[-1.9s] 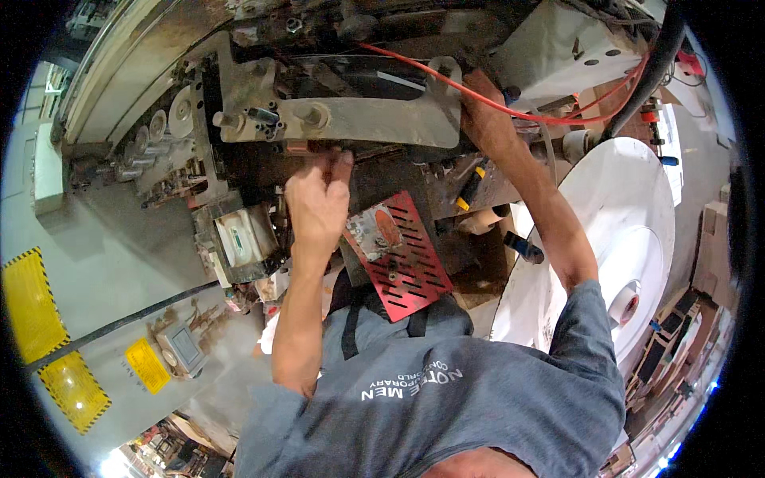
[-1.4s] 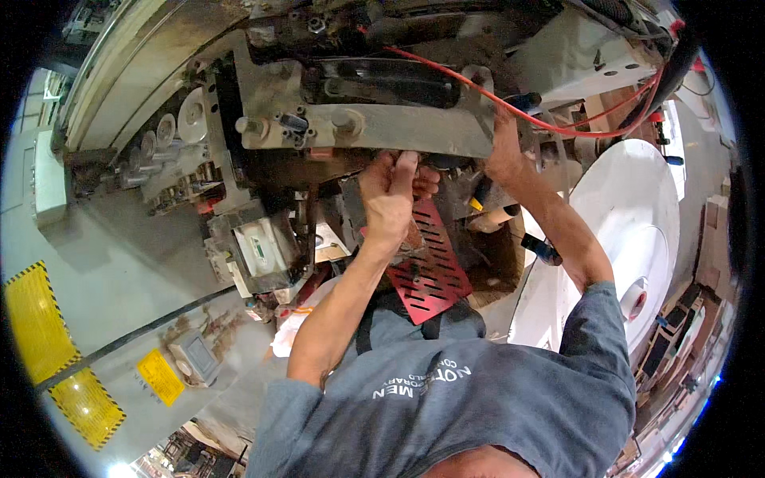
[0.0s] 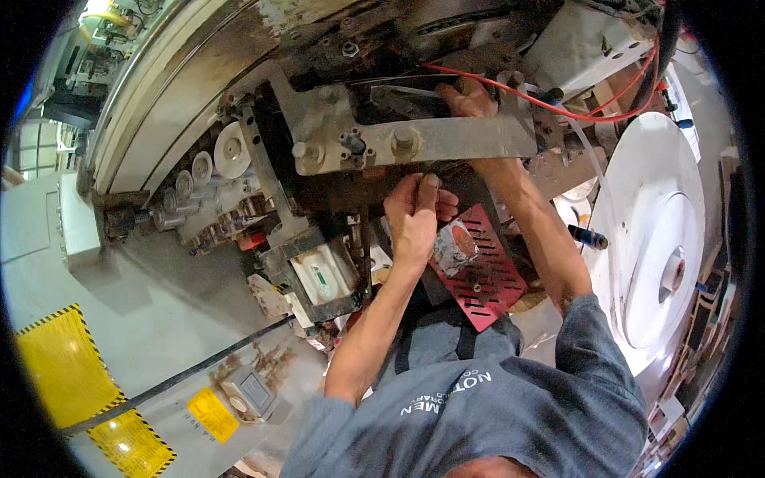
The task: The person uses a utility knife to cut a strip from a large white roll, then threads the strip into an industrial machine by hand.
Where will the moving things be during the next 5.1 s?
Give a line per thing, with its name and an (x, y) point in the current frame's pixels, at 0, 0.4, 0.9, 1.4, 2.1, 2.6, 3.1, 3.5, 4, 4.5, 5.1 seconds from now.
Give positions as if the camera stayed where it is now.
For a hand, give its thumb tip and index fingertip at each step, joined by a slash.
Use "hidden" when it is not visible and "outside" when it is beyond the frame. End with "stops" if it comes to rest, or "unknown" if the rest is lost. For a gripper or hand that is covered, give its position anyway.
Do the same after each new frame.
white edge banding strip: (418, 92) (405, 97) (412, 107) (397, 82) (432, 93) (438, 98) (435, 84) (430, 86) (429, 90) (433, 86) (440, 81)
left hand: (435, 175)/(440, 186) (447, 172)/(454, 179) (443, 172)/(450, 178) (446, 173)/(451, 176) (443, 175)/(446, 175) (440, 178)/(446, 181) (440, 181)/(442, 174) (444, 186)/(444, 183) (421, 178)/(418, 184) (421, 180)/(423, 182) (409, 174)/(420, 181)
right hand: (454, 114)/(447, 90) (427, 114)/(418, 86) (422, 125)/(418, 99) (425, 119)/(413, 89) (444, 130)/(438, 121) (446, 136)/(438, 118) (431, 112)/(418, 102) (435, 112)/(421, 106) (442, 103)/(427, 102) (445, 100)/(427, 99) (436, 113)/(421, 103)

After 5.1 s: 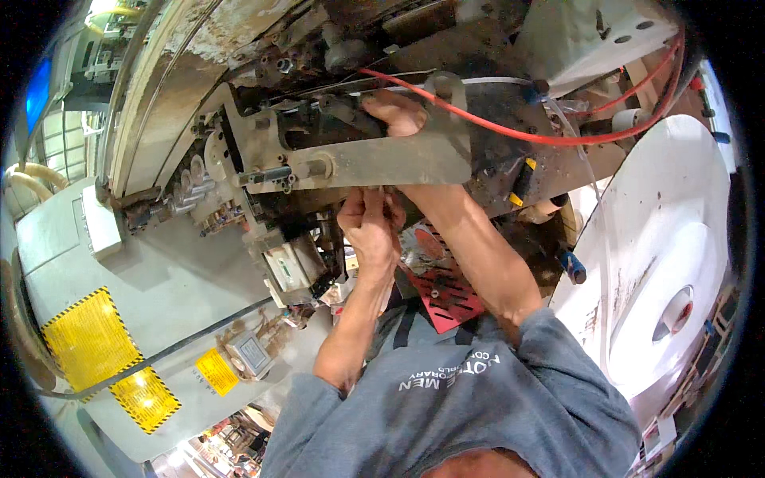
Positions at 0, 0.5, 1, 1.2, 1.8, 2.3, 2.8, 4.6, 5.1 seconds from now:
white edge banding strip: (400, 78) (473, 84) (453, 65) (463, 70) (419, 86) (402, 88) (424, 89) (415, 95) (415, 95)
left hand: (368, 178)/(381, 185) (365, 185)/(369, 184) (342, 167)/(351, 160) (346, 174)/(349, 166) (369, 176)/(380, 183) (393, 174)/(399, 170) (408, 179)/(407, 178) (106, 368)/(80, 372) (111, 182)/(101, 175)
right hand: (394, 115)/(382, 103) (391, 101)/(386, 87) (364, 86)/(362, 79) (379, 83)/(368, 70) (428, 98)/(410, 79) (444, 105)/(414, 106) (386, 107)/(374, 98) unknown

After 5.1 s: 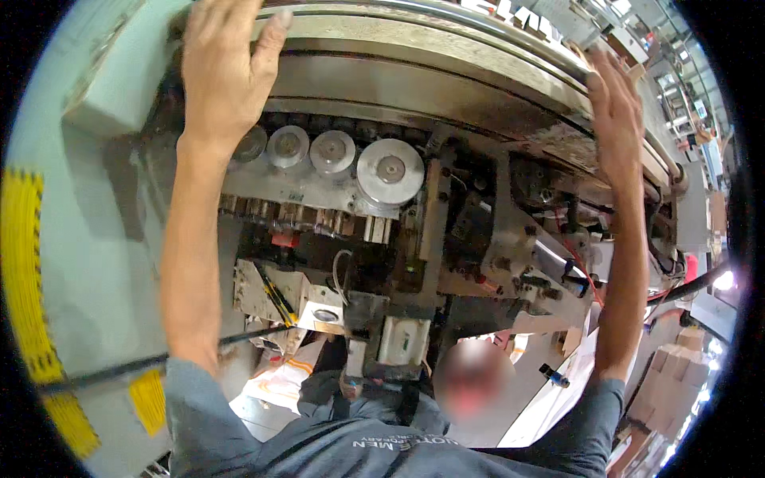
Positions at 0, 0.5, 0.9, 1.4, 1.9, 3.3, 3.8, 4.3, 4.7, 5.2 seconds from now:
white edge banding strip: (552, 255) (552, 255) (552, 255) (552, 255) (585, 294) hidden hidden (563, 262) (591, 300) (584, 294)
left hand: (280, 12)/outside (231, 21)/(241, 3) (236, 33)/(241, 17) (232, 21)/(228, 14) unknown
right hand: (591, 73)/(600, 51) (606, 91)/(606, 59) (613, 91)/(621, 67) (604, 129)/(605, 91) (566, 327)/(571, 318) (574, 299)/(582, 288) (573, 298)/(581, 287) (553, 275)/(563, 265) (563, 288)/(578, 281) (453, 430)/(466, 412)

